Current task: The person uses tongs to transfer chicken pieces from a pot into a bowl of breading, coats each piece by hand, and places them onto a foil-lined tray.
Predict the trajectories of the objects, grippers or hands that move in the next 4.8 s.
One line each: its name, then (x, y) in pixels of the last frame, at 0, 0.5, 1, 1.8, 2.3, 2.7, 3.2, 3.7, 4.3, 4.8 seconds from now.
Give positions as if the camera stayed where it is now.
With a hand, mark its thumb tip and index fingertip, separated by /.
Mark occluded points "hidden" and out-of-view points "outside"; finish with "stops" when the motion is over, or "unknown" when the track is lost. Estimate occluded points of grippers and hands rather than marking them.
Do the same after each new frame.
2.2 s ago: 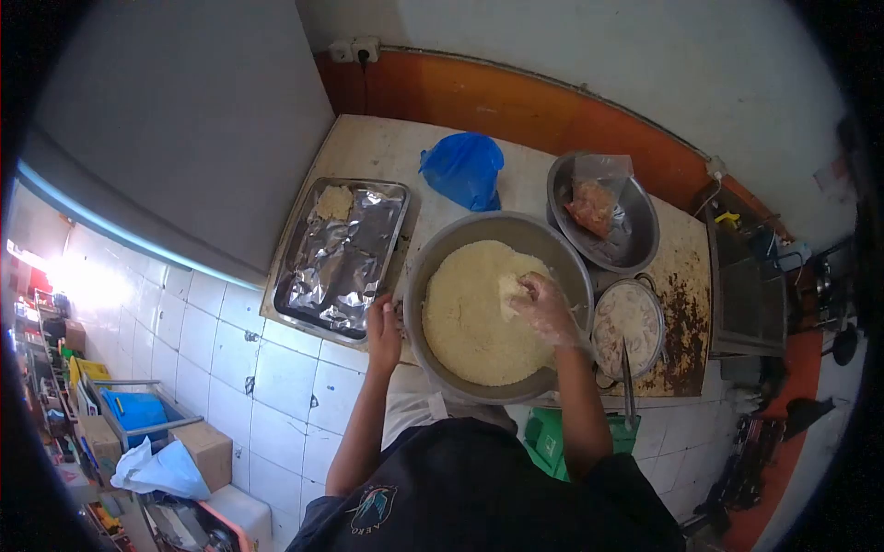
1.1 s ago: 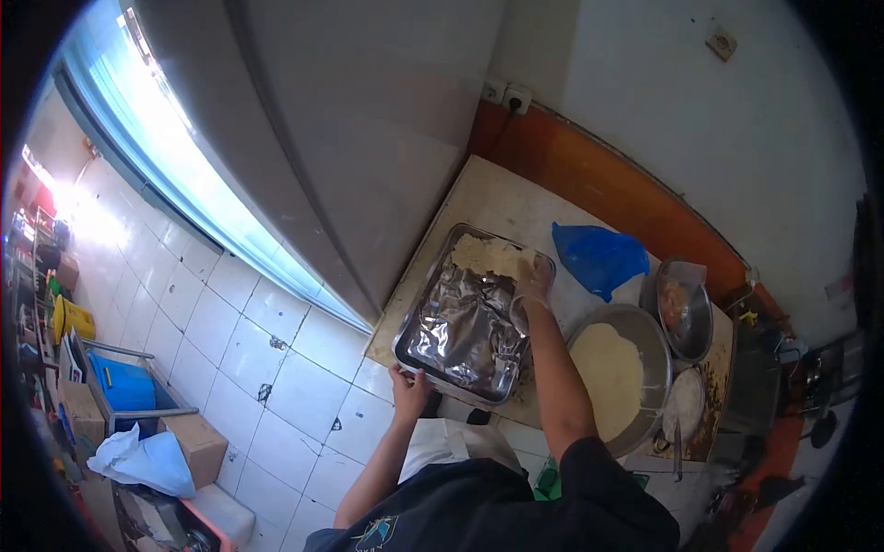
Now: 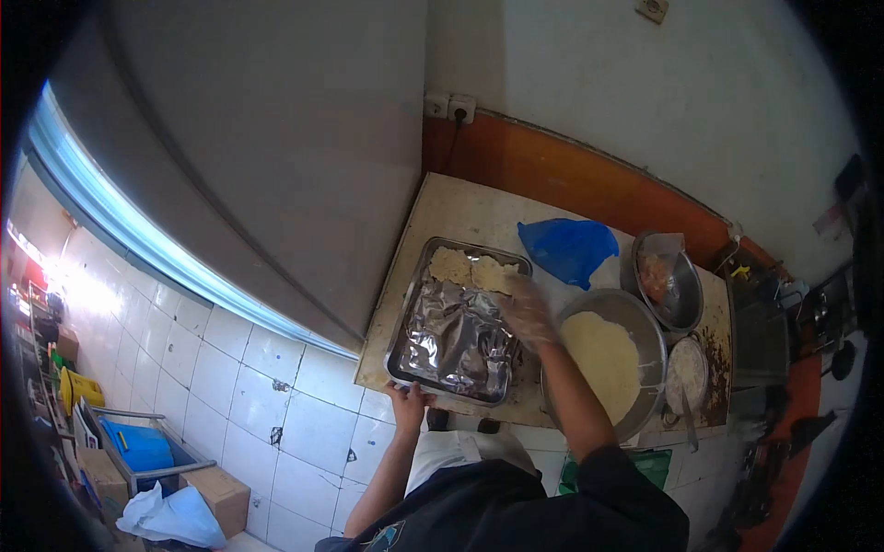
metal tongs: (688, 417) (688, 417) (693, 402) (716, 402) (722, 412) (718, 404) (704, 407) (713, 417) (701, 408) (707, 413)
left hand: (417, 384)/(400, 378) (445, 391)/(439, 383) (561, 378)/(549, 374) (545, 384)/(535, 382) (537, 385)/(525, 380) (541, 386)/(529, 383) (533, 385)/(518, 379) (530, 386)/(516, 380) (535, 377)/(522, 375) (531, 374)/(520, 373)
right hand: (505, 297)/(514, 277) (630, 365)/(632, 368) (706, 415)/(710, 409) (733, 424)/(737, 417) (743, 422)/(745, 421) (738, 418)/(742, 418) (719, 427)/(719, 429) (731, 437)/(731, 437) (718, 426)/(719, 421) (712, 437)/(709, 442)

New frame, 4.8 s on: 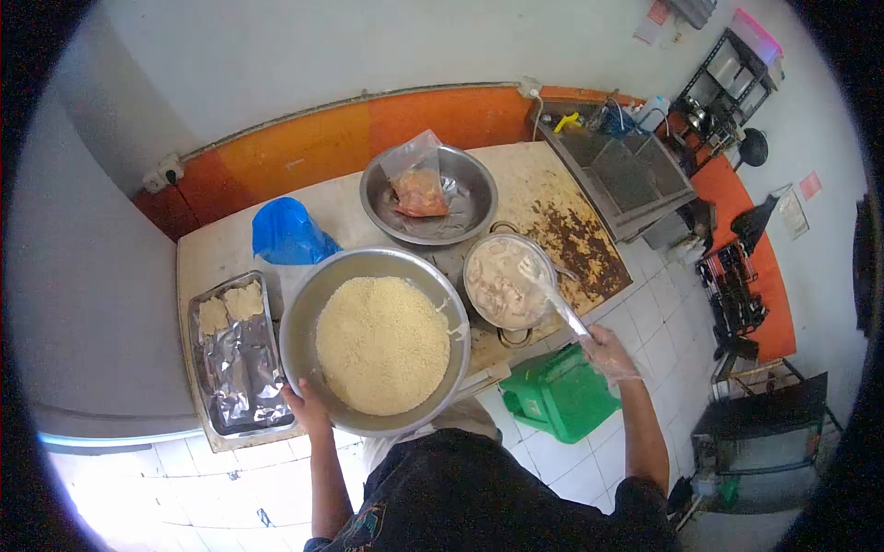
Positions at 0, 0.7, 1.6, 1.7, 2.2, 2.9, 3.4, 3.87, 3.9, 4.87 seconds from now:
metal tongs: (565, 309) (546, 315) (556, 320) (557, 317) (565, 306) (575, 297) (571, 291) (581, 277) (576, 284) (487, 325)
chicken piece: hidden hidden hidden hidden (521, 264) (536, 254) (524, 248) (537, 234) (537, 237) (366, 357)
right hand: (582, 341)/(584, 344) (566, 341)/(570, 346) (579, 339)/(592, 338) (580, 337)/(590, 335) (581, 333)/(583, 339) (596, 331)/(602, 330) (596, 331)/(603, 329) (603, 334)/(612, 323) (597, 336)/(605, 327) (517, 366)/(525, 350)

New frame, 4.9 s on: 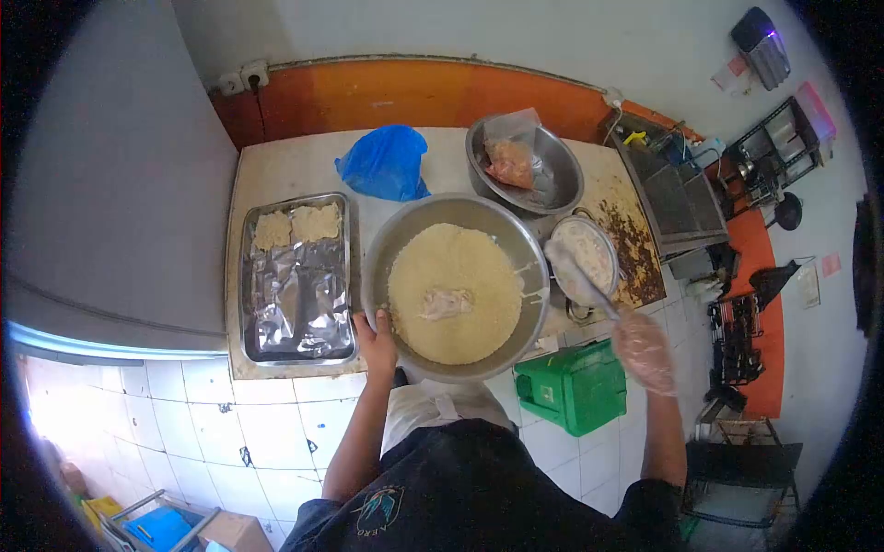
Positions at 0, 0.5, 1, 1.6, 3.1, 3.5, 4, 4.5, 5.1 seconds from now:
right hand: (612, 326)/(618, 315) (561, 285)/(561, 278) (459, 253)/(456, 242) (461, 281)/(459, 274) (451, 295)/(443, 281) (468, 307)/(460, 293) (467, 273)/(466, 268) (425, 283)/(437, 249) (460, 291)/(461, 278)

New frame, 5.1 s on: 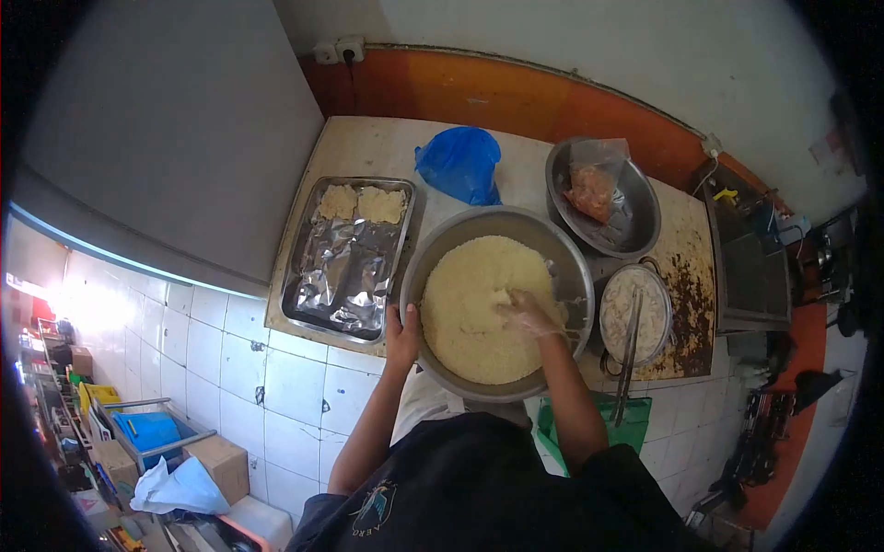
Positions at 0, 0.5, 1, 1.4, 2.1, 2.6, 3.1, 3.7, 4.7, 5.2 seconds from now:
metal tongs: (630, 353) (630, 353) (630, 353) (630, 353) (630, 353) (630, 353) (655, 342) (672, 365) (673, 368) (710, 363)
chicken piece: (489, 309) (504, 295) (336, 230) (345, 228) (331, 223) stops
chicken piece: hidden hidden hidden hidden hidden hidden hidden hidden (653, 320) (689, 308)
left hand: (410, 305)/(410, 307) (342, 336)/(350, 338) (300, 328)/(293, 328) (312, 321)/(304, 321) (316, 323)/(308, 323) (354, 341)/(353, 337) (404, 309)/(393, 295) (401, 315)/(388, 306) (404, 316)/(389, 303) (411, 314)/(400, 300)
right hand: (502, 310)/(508, 297) (512, 287)/(511, 276) (335, 228)/(344, 218) (347, 226)/(363, 215) (316, 233)/(328, 208) (549, 330)/(553, 310) (655, 379)/(669, 362) (684, 396)/(689, 394) (670, 407)/(664, 412) (704, 410)/(704, 413)

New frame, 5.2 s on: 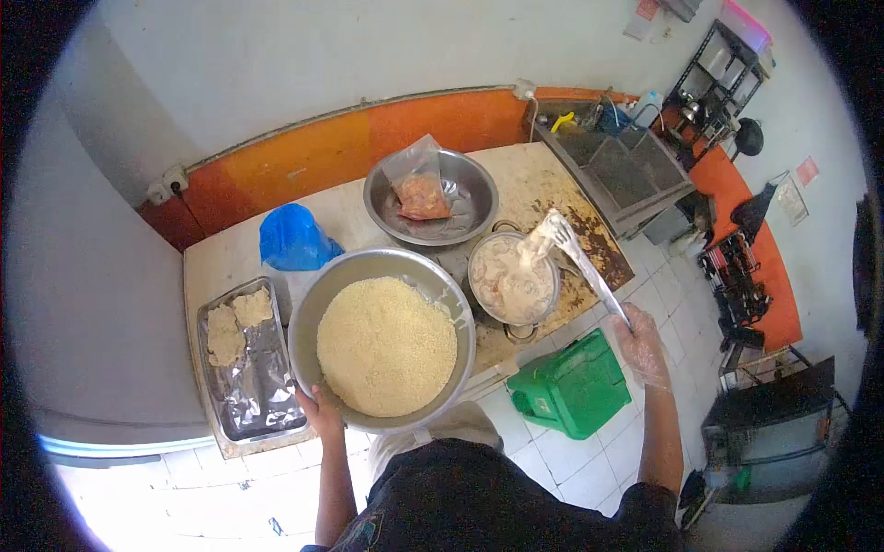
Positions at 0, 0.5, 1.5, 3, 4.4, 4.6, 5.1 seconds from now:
metal tongs: (591, 276) (639, 240) (574, 285) (527, 314) stops
chicken piece: (536, 244) (578, 198) (527, 250) (372, 348) hidden hidden hidden
right hand: (617, 317)/(620, 319) (656, 297)/(656, 296) (590, 322)/(594, 316) (402, 307)/(398, 295) (404, 345)/(405, 336) (408, 354)/(414, 335) (319, 358)/(322, 321)

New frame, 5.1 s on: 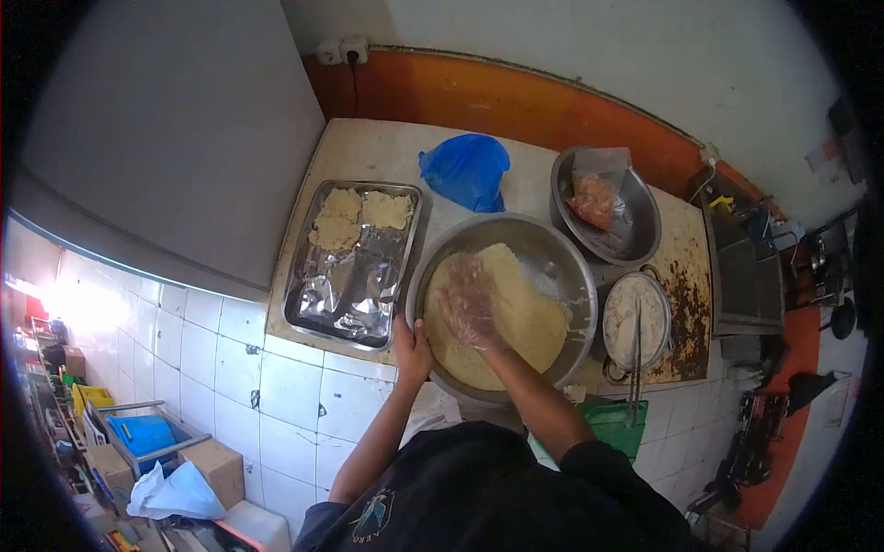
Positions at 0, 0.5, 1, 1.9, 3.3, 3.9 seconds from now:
right hand: (439, 296)/(461, 263) (467, 281)/(492, 256) (468, 297)/(482, 268) (467, 314)/(471, 284) (535, 322)/(540, 308) (514, 333)/(526, 319)

